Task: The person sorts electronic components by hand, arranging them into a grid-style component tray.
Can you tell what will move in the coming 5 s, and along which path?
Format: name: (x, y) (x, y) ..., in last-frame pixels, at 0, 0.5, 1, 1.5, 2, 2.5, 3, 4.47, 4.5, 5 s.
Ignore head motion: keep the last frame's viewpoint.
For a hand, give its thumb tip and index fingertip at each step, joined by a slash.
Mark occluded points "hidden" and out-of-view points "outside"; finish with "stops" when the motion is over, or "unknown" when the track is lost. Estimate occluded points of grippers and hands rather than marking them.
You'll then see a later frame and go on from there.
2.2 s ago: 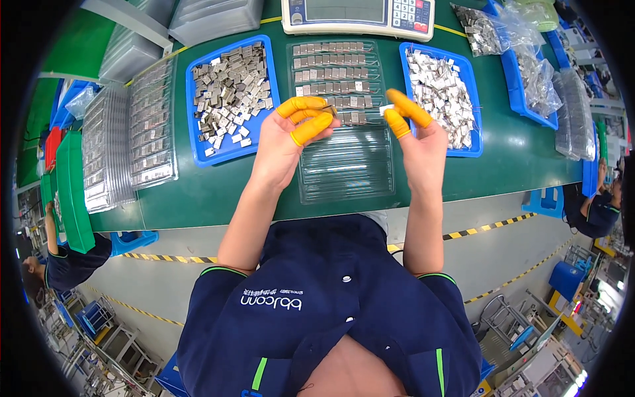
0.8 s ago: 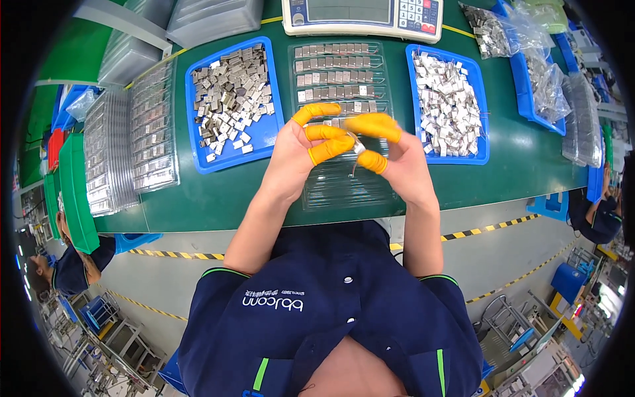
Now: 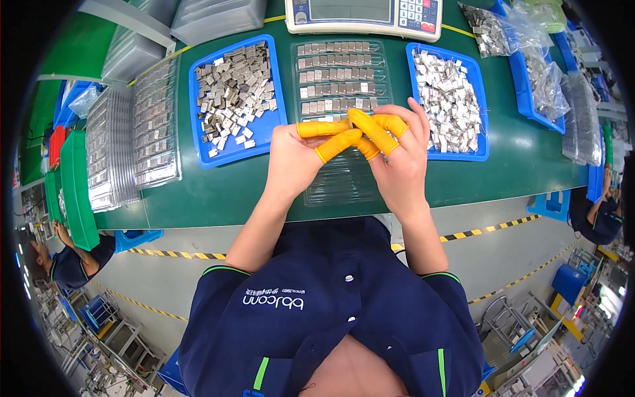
metal connector shell: (354, 127) (348, 129) (355, 149) (359, 147) (369, 169) (383, 150) (367, 119) hidden hidden hidden
left hand: (348, 138)/(347, 124) (344, 138)/(348, 130) (348, 155)/(355, 142) (345, 143)/(355, 139) (359, 176)/(364, 167) (373, 161)/(374, 152) (366, 130)/(367, 126) (358, 143)/(361, 117) (360, 144)/(362, 118) (360, 149)/(366, 123)
right hand: (363, 140)/(361, 119) (363, 147)/(365, 133) (376, 153)/(361, 142) (364, 156)/(364, 139) (373, 189)/(373, 175) (387, 166)/(379, 156) (399, 121)/(411, 91) (397, 129)/(389, 120) (398, 130)/(389, 121) (408, 133)/(394, 122)

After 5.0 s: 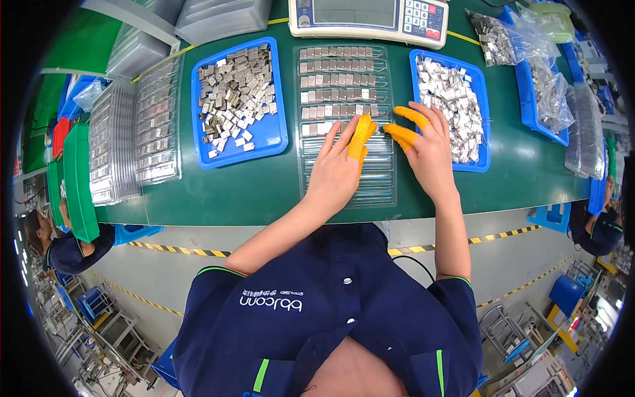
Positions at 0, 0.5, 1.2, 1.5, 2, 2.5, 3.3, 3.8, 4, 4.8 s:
metal connector shell: hidden hidden hidden hidden hidden hidden (294, 122) (314, 126) (319, 130) (322, 139)
white connector insert with wire: hidden hidden hidden hidden (462, 129) (464, 124) (475, 113) (357, 118) (332, 128) (330, 147)
left hand: (358, 156)/(366, 130) (319, 189)/(320, 171) (328, 198)/(322, 169) (334, 189)/(326, 160) (247, 103)/(238, 91) (247, 92)/(237, 86) (286, 131)/(282, 114) (307, 136)/(308, 118) (308, 139)/(306, 121) (314, 147)/(312, 127)
right hand: (407, 141)/(394, 130) (406, 138)/(399, 123) (455, 124)/(462, 110) (462, 121)/(470, 112) (467, 135)/(468, 124) (467, 134)/(475, 122) (476, 124)/(482, 114) (363, 120)/(358, 106) (337, 133)/(337, 114) (339, 156)/(336, 138)

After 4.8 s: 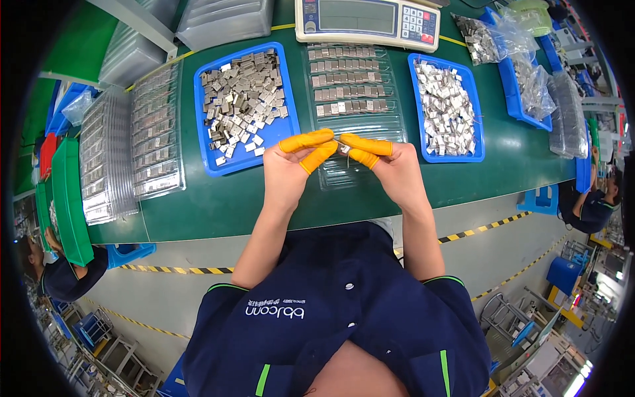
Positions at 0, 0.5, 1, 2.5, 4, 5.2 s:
metal connector shell: (336, 140) (342, 159) (334, 144) (322, 125) stops
metal connector shell: hidden hidden hidden hidden (299, 119) (347, 141)
left hand: (329, 148)/(325, 129) (329, 161)/(326, 145) (333, 153)/(332, 144) (265, 125)/(259, 120) (292, 130)/(294, 115) (332, 144)/(346, 128)
right hand: (353, 156)/(348, 139) (341, 172)/(336, 148) (346, 153)/(340, 134) (340, 134)/(341, 126) (468, 126)/(471, 118) (359, 141)/(353, 124)

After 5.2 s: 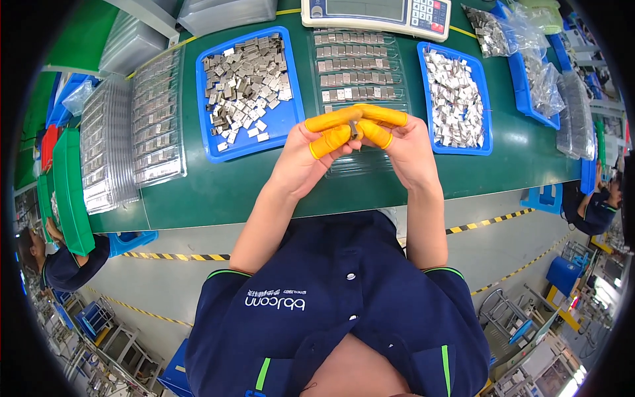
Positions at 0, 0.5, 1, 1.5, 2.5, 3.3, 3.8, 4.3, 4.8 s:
metal connector shell: (353, 128) (342, 116) (344, 120) (347, 126) (339, 120) (334, 136) (336, 133) (343, 112) (336, 110)
left hand: (337, 131)/(353, 115) (327, 120)/(333, 105) (336, 125)/(337, 108) (337, 129)/(336, 112) (329, 128)/(330, 120) (331, 144)/(333, 137) (337, 145)/(336, 139) (312, 139)/(322, 128) (277, 113)/(269, 97)
right hand: (366, 128)/(359, 111) (365, 129)/(365, 110) (365, 134)/(368, 117) (362, 135)/(365, 118) (350, 139)/(350, 119) (355, 140)/(350, 133) (366, 130)/(367, 117) (360, 121)/(357, 112) (409, 100)/(414, 85)

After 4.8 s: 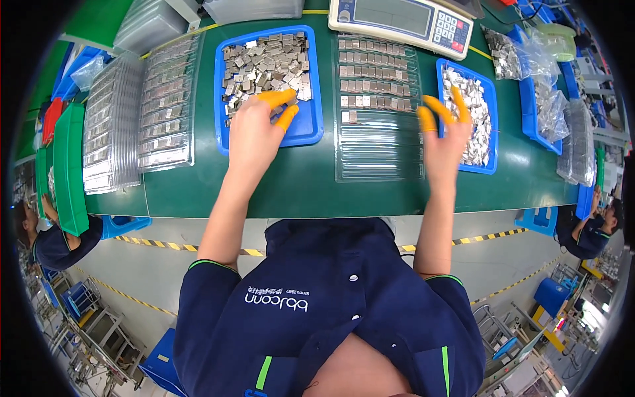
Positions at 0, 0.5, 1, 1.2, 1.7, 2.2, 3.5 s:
metal connector shell: hidden hidden (346, 117) (370, 124) (369, 135) (371, 148) (360, 118)
white connector insert with wire: hidden hidden (430, 116) (373, 138) (388, 134) (376, 152) hidden
left hand: (294, 113)/(287, 96) (288, 108)/(284, 97) (339, 127)/(340, 110) (362, 135)/(361, 112) (361, 145)/(361, 127) (360, 159)/(361, 143) (260, 132)/(256, 117)
right hand: (423, 114)/(430, 101) (463, 138)/(469, 131) (428, 128)/(440, 108) (375, 153)/(382, 135) (394, 145)/(400, 132) (379, 159)/(383, 149) (394, 121)/(396, 110)

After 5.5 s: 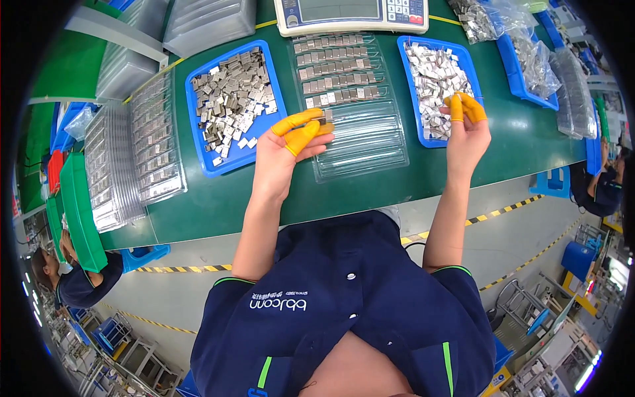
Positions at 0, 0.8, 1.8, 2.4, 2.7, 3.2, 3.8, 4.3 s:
metal connector shell: (325, 117) (339, 120) (333, 148) (335, 129) (323, 137) (322, 133) (343, 115) (335, 113)
white connector insert with wire: (449, 100) (345, 119) (339, 151) hidden hidden hidden hidden hidden
left hand: (310, 126)/(317, 114) (335, 134)/(332, 118) (322, 154)/(322, 139) (329, 139)/(325, 129) (331, 145)/(335, 145) (324, 141)/(331, 156) (268, 149)/(269, 141) (210, 161)/(203, 152)
right hand: (452, 104)/(455, 100) (352, 122)/(354, 105) (344, 150)/(336, 134) (351, 141)/(352, 127) (348, 148)/(340, 132) (355, 136)/(352, 119) (364, 119)/(358, 111) (247, 144)/(228, 138)

